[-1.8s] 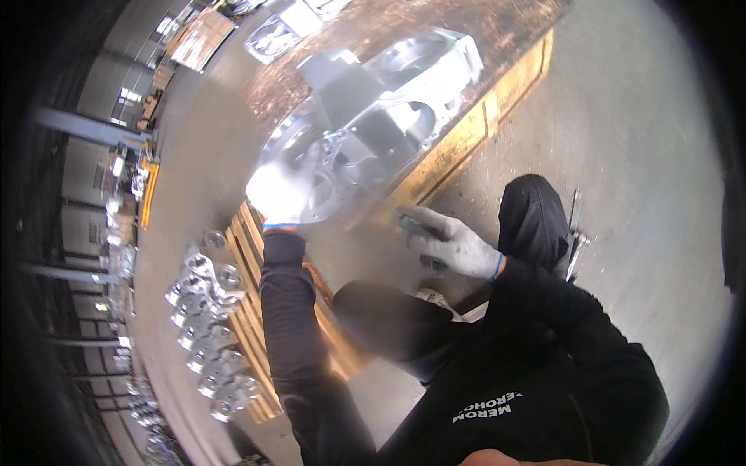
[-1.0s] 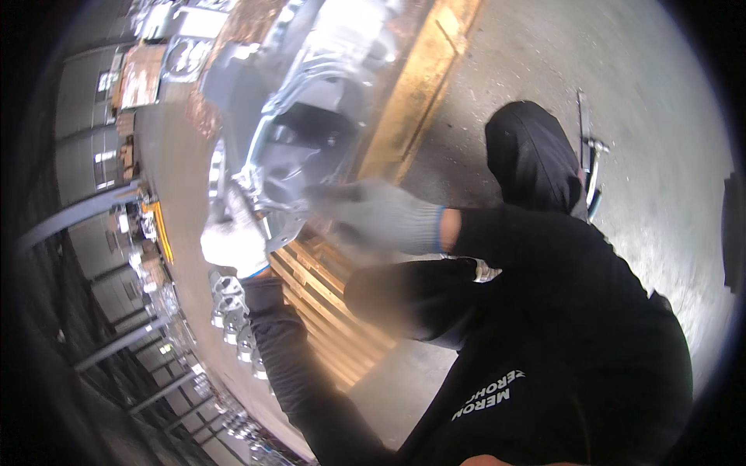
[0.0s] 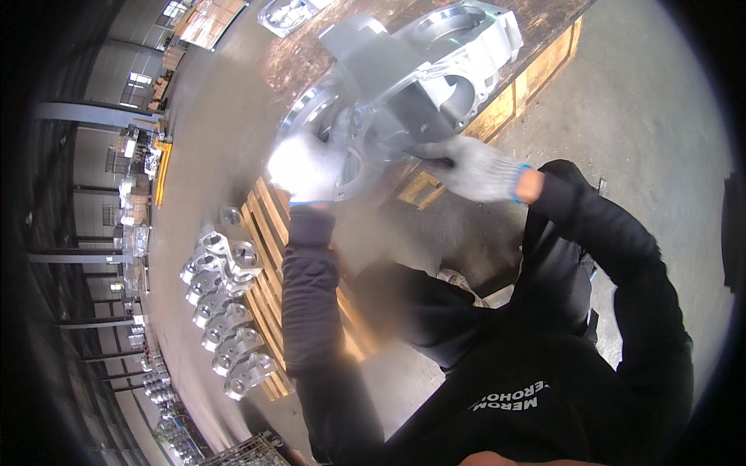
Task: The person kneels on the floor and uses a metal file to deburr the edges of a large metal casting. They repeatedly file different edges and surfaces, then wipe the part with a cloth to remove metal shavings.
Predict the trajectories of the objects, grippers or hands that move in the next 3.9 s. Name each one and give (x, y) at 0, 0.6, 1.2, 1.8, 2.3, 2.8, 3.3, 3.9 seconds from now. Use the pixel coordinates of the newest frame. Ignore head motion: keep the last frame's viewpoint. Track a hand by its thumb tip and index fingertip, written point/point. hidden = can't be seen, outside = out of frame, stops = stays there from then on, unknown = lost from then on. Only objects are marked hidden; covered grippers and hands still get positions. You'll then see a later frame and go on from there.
hand file with green and black handle: (402, 155) (409, 165) (411, 152) (425, 154) (389, 149) (403, 149) (376, 154) (369, 136)
left hand: (346, 115)/(325, 101) (351, 111)/(323, 125) (348, 113)/(324, 109) (337, 117)/(318, 104) (336, 119)/(317, 121) (319, 120)/(306, 142) (306, 118)/(304, 137) (309, 120)/(303, 139)
right hand: (422, 169)/(397, 152) (434, 176)/(412, 158) (435, 161)/(416, 151) (439, 168)/(417, 150) (420, 166)/(398, 157) (413, 165)/(393, 154) (385, 180)/(375, 177) (385, 164)/(369, 160)

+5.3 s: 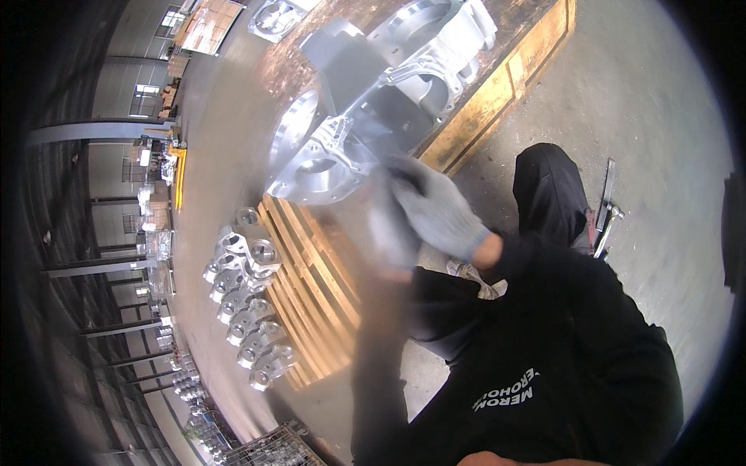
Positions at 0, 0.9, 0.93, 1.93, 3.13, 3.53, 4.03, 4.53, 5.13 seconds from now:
hand file with green and black handle: (382, 167) (398, 173) (398, 171) (398, 168) (410, 169) (410, 159) (391, 154) (424, 145) (395, 159)
left hand: (375, 172)/(393, 162) (390, 166)/(415, 163) (391, 166)/(415, 162) (390, 166)/(414, 166) (410, 174)/(437, 176) (398, 168)/(393, 168) (298, 133)/(304, 144) (298, 134)/(298, 138) (294, 138)/(298, 153)
right hand: (392, 177)/(385, 163) (408, 179)/(396, 162) (408, 179)/(395, 161) (415, 177)/(410, 157) (434, 184)/(426, 168) (434, 180)/(422, 159) (417, 167)/(388, 151) (423, 153)/(407, 143) (411, 184)/(383, 165)

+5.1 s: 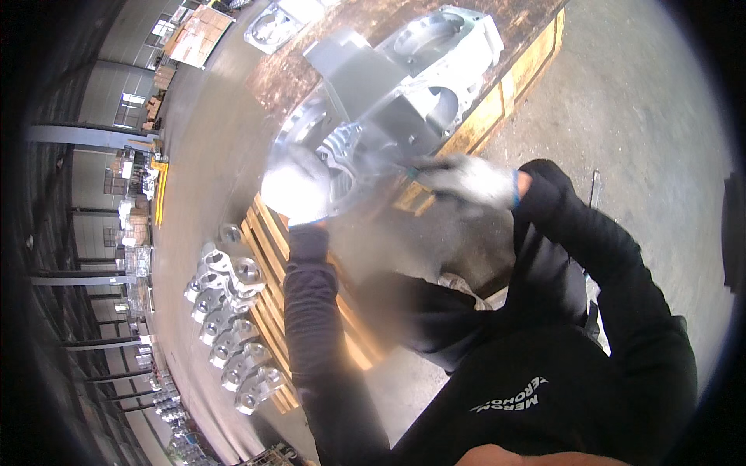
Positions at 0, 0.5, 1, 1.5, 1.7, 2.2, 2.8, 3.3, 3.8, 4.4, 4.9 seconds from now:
hand file with green and black handle: (403, 170) (381, 167) (511, 114) (481, 26) (479, 47) (487, 38) (475, 40) (489, 47) (397, 47) (354, 52) (396, 56)
left hand: (297, 146)/(298, 163) (291, 148)/(295, 164) (297, 149)/(304, 167) (320, 167)/(325, 184) (320, 168)/(324, 181) (322, 167)/(327, 183) (321, 168)/(325, 181) (317, 169)/(321, 186) (333, 37)/(361, 29) (388, 43)/(375, 45) (432, 41)/(421, 45)
right hand: (418, 196)/(392, 176) (393, 177)/(388, 191) (544, 161)/(530, 124) (502, 39)/(507, 31) (485, 51)/(485, 44) (509, 50)/(504, 43) (494, 53)/(488, 46) (506, 61)/(491, 51) (454, 66)/(433, 38) (444, 33)/(447, 34) (459, 17)/(459, 19)

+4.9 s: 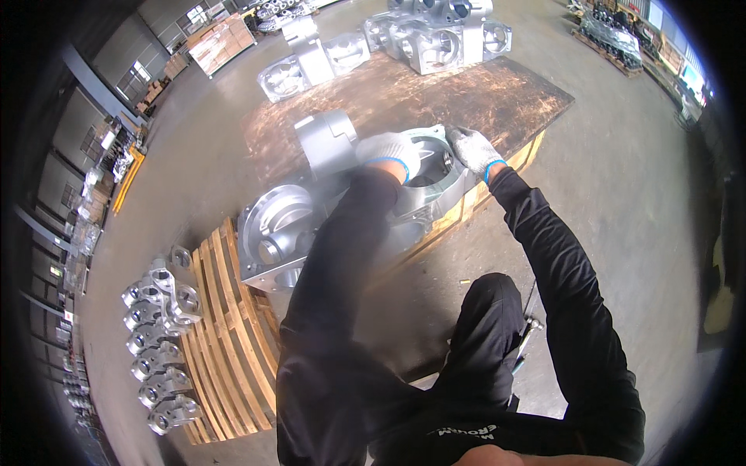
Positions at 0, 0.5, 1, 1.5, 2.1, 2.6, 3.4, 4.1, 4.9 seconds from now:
hand file with green and black handle: (379, 156) (382, 163) (366, 170) (387, 160) (382, 140) (384, 142) (391, 142) (393, 130) (391, 127)
left hand: (414, 152)/(404, 151) (420, 158)/(415, 161) (415, 169)/(408, 169) (435, 158)/(431, 158) (428, 151)/(425, 153) (432, 149)/(430, 149) (437, 144)/(434, 143) (438, 156)/(435, 155) (434, 139)/(430, 136)
right hand: (445, 132)/(445, 131) (452, 134)/(451, 137) (451, 133)/(453, 133) (460, 131)/(461, 135) (466, 133)/(467, 133) (461, 128)/(468, 134) (464, 134)/(463, 127) (466, 135)/(468, 128) (466, 140)/(465, 130)

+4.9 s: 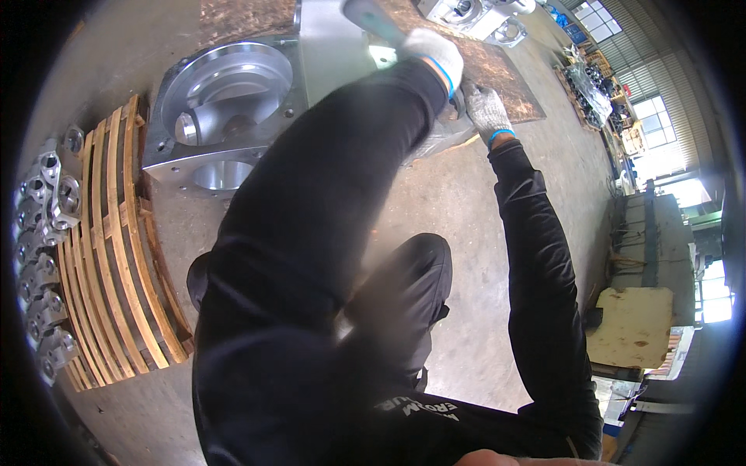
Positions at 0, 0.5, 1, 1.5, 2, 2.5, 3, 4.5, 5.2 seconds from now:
hand file with green and black handle: (402, 42) (407, 59) (406, 36) (431, 32) (367, 46) (377, 57) (370, 45) (438, 61) (515, 47)
left hand: (444, 77)/(436, 72) (449, 95)/(442, 91) (426, 92)/(425, 89) (432, 82)/(433, 82) (430, 79)/(416, 69) (444, 90)/(433, 84) (450, 88)/(430, 80) (437, 66)/(440, 49) (347, 74)/(300, 70)
right hand: (458, 95)/(460, 86) (459, 97)/(457, 82) (459, 93)/(457, 79) (451, 95)/(456, 81) (448, 93)/(451, 79) (448, 95)/(452, 79) (448, 93)/(453, 81) (459, 80)/(464, 72) (505, 55)/(500, 36)

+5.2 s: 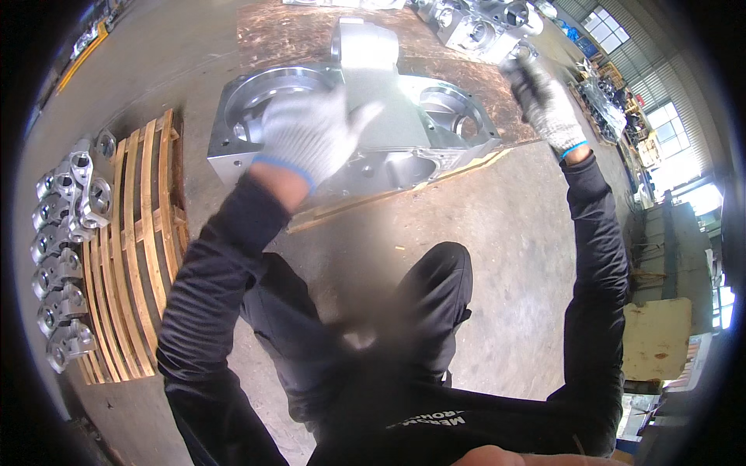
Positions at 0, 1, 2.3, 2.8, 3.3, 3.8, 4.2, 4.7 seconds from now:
hand file with green and black handle: (522, 72) (507, 111) (502, 234) (427, 303) (426, 305) (405, 317) (452, 316) (524, 321)
ball-peen hammer: hidden hidden (444, 318) (444, 318) (436, 319) (432, 318) (468, 312) (548, 298)
long flat steel file: hidden (459, 287) (459, 287) (459, 287) (459, 287) (458, 288) (470, 283) (548, 255)
left hand: (386, 101)/(346, 96) (350, 124)/(315, 128) (303, 107)/(297, 96) (254, 125)/(236, 117) (224, 114)/(202, 111) (242, 127)/(215, 126) (301, 138)/(286, 129) (367, 130)/(327, 118)
right hand: (514, 80)/(509, 63) (463, 115)/(460, 109) (499, 222)/(500, 217) (431, 313)/(438, 309) (431, 310)/(434, 321) (423, 314)/(431, 317) (458, 307)/(458, 308) (537, 291)/(539, 288)

